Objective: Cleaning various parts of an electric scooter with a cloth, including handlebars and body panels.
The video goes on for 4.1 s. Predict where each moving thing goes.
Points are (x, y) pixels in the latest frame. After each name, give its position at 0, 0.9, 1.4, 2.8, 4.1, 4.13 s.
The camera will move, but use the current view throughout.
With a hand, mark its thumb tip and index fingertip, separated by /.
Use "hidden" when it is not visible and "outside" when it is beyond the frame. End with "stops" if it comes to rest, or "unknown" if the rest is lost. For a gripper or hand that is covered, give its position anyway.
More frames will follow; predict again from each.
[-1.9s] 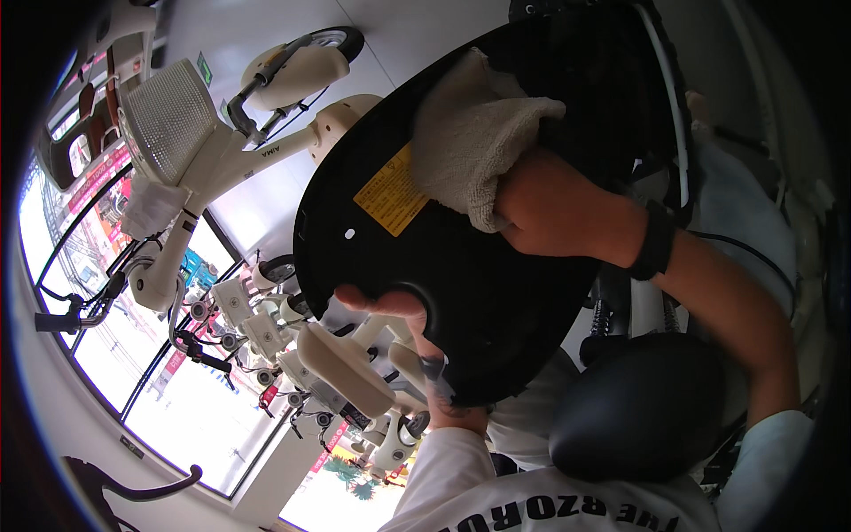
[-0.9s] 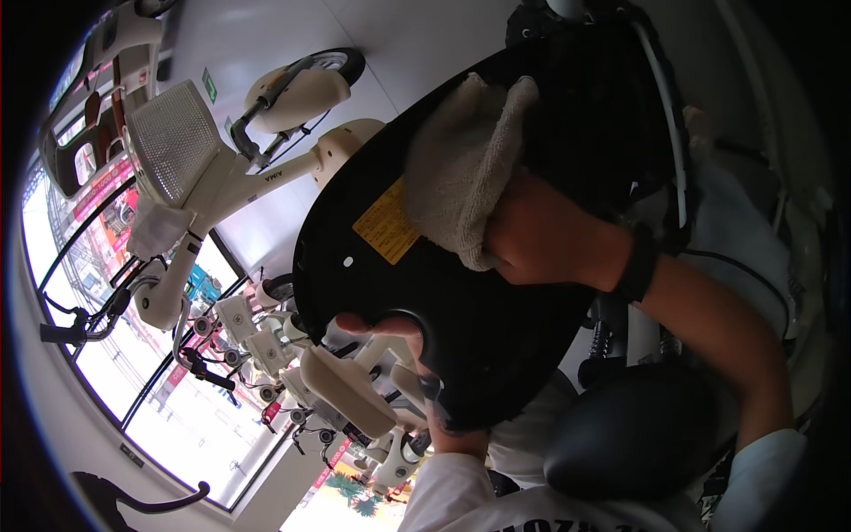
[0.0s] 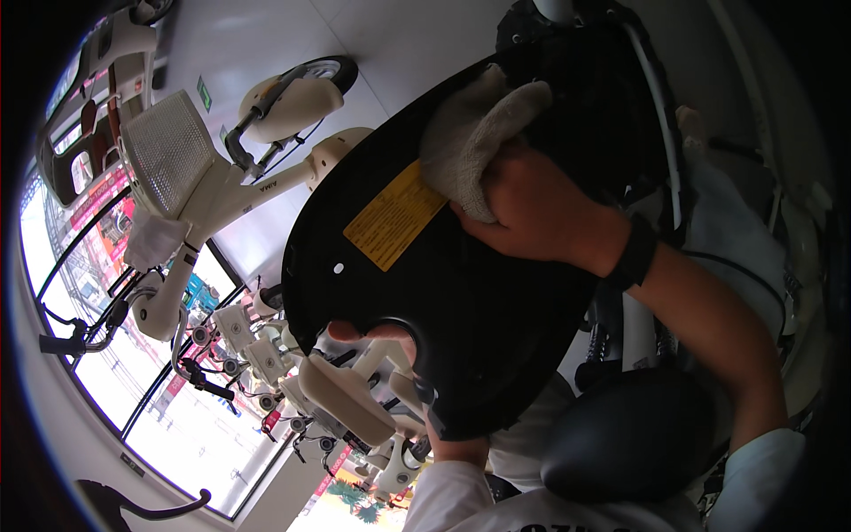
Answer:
beige cleaning cloth: (475, 137) (492, 136) (463, 162) (652, 264) (674, 292) (672, 289)
black scooter footboard cover: (465, 253) (470, 252) (467, 261) (436, 297) (440, 325) (436, 326)
left hand: (417, 305)/(412, 287) (416, 300)/(417, 290) (413, 296)/(418, 290) (341, 360)/(344, 352) (414, 281)/(399, 246) (415, 265)/(408, 228)
right hand: (463, 211)/(467, 195) (461, 210)/(470, 196) (451, 257)/(456, 235) (649, 311)/(641, 243) (636, 316)/(686, 282) (637, 316)/(684, 280)

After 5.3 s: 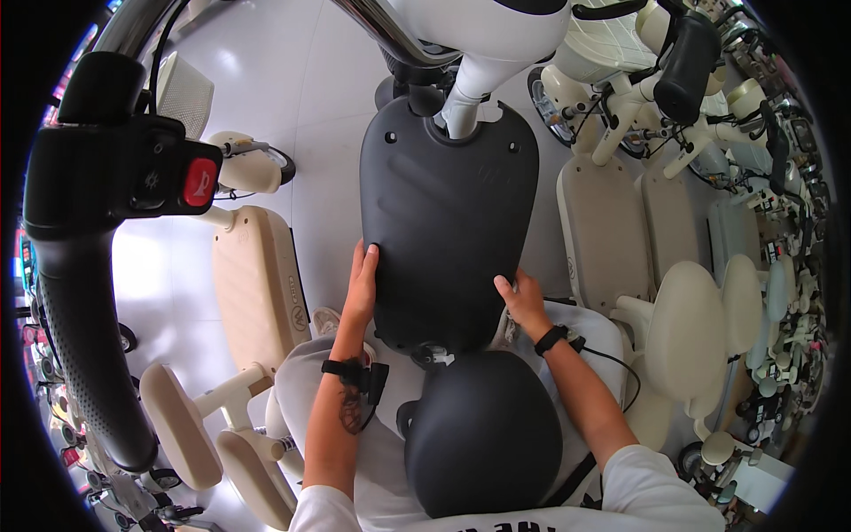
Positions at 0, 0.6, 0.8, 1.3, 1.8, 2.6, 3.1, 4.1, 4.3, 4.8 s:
beige cleaning cloth: (509, 323) (508, 322) (512, 326) (519, 325) (520, 325) (516, 318) (515, 322) (521, 323) (535, 395) (520, 412)
black scooter footboard cover: (447, 226) (442, 242) (445, 247) (454, 251) (455, 261) (451, 272) (449, 273) (446, 239) stops
left hand: (372, 244)/(376, 234) (384, 250)/(382, 245) (388, 254)/(388, 250) (397, 252)/(391, 250) (404, 261)/(398, 261) (423, 282)/(400, 271) (422, 284)/(396, 271) (457, 293)/(451, 264) (482, 381)/(497, 339) (483, 464)/(482, 421)
right hand: (497, 277)/(501, 266) (495, 262)/(505, 271) (498, 266)/(508, 277) (506, 263)/(511, 282) (504, 267)/(515, 286) (495, 279)/(510, 292) (502, 300)/(512, 301) (545, 372)/(547, 346) (505, 434)/(508, 397) (476, 458)/(482, 426)

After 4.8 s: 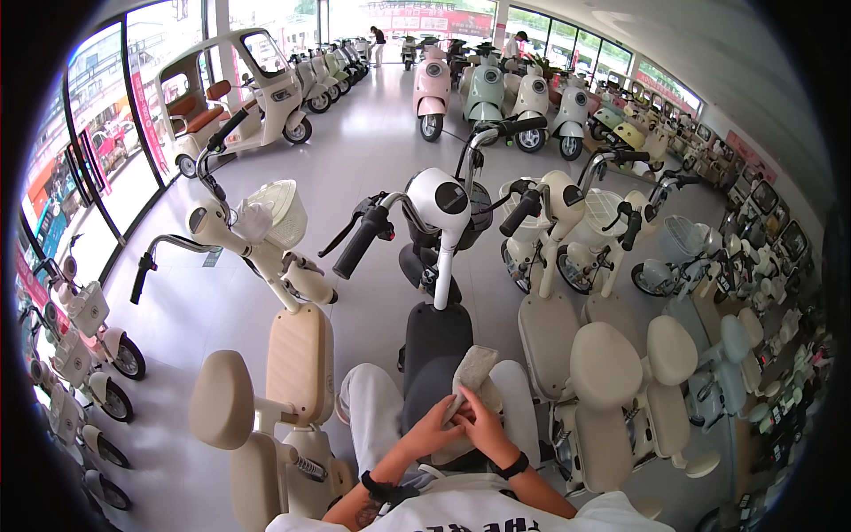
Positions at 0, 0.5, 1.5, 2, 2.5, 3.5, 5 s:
beige cleaning cloth: (476, 382) (466, 404) (459, 412) (462, 416) (462, 404) (446, 369) (409, 325)
left hand: (458, 423)/(456, 396) (436, 413)/(439, 404) (440, 409)/(441, 401) (438, 413)/(441, 403) (438, 407)/(441, 397) (423, 368)/(425, 362) (394, 333)/(386, 317)
right hand: (453, 419)/(456, 392) (460, 417)/(479, 390) (467, 424)/(489, 393) (469, 426)/(491, 396) (471, 415)/(489, 384) (462, 376)/(471, 348) (425, 322)/(426, 295)

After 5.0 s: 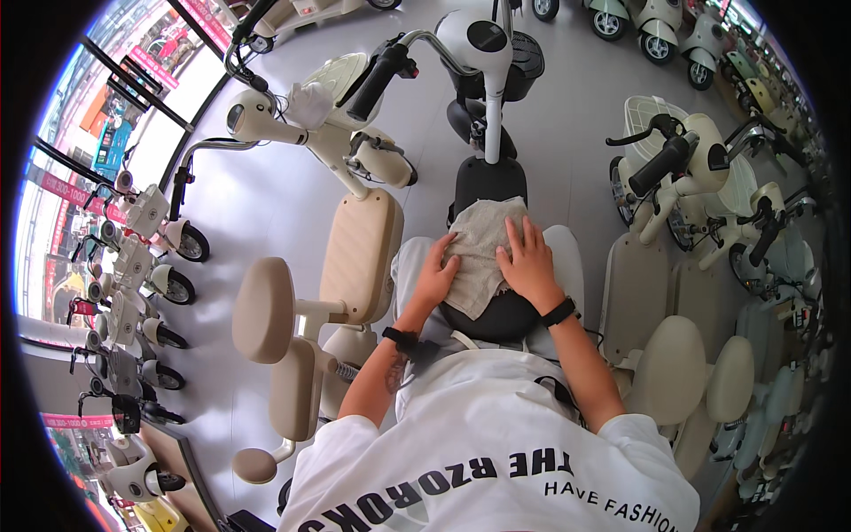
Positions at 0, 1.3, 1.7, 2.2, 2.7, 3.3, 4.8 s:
beige cleaning cloth: (481, 253) (491, 290) (496, 284) (509, 315) (504, 292) (527, 284) (529, 306)
left hand: (460, 259)/(455, 235) (476, 318)/(471, 282) (481, 323)/(475, 283) (462, 343)/(465, 333) (484, 339)/(477, 330) (503, 294)/(493, 282) (504, 350)/(499, 334)
right hand: (501, 253)/(510, 220) (519, 305)/(520, 269) (523, 298)/(532, 272) (510, 349)/(517, 346) (516, 326)/(522, 313) (518, 302)/(526, 274) (533, 343)/(543, 317)

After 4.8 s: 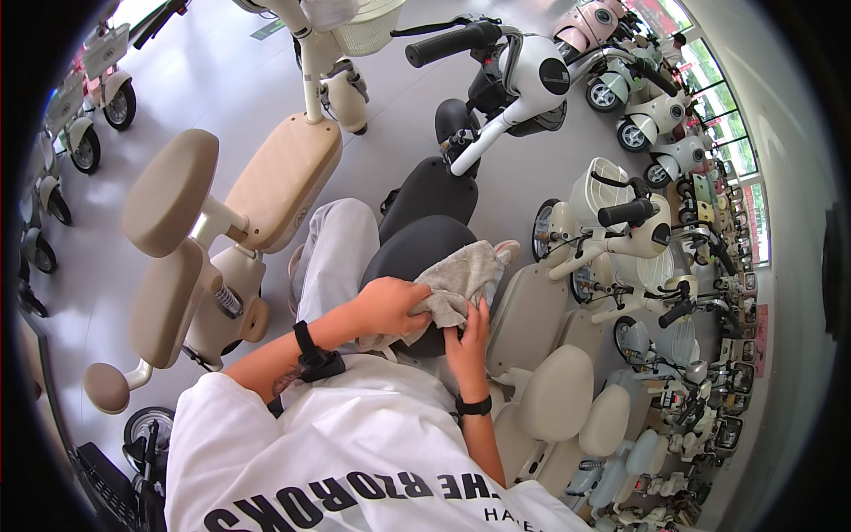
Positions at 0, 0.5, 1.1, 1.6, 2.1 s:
beige cleaning cloth: (459, 283) (441, 277) (437, 286) (433, 287) (411, 271)
left hand: (423, 319)/(421, 301) (416, 311)/(416, 294) (407, 317)/(407, 299) (404, 318)/(404, 302) (374, 297)/(374, 282)
right hand: (446, 323)/(466, 300) (447, 300)/(465, 285) (444, 302)/(460, 293) (441, 305)/(460, 296) (416, 290)/(435, 281)

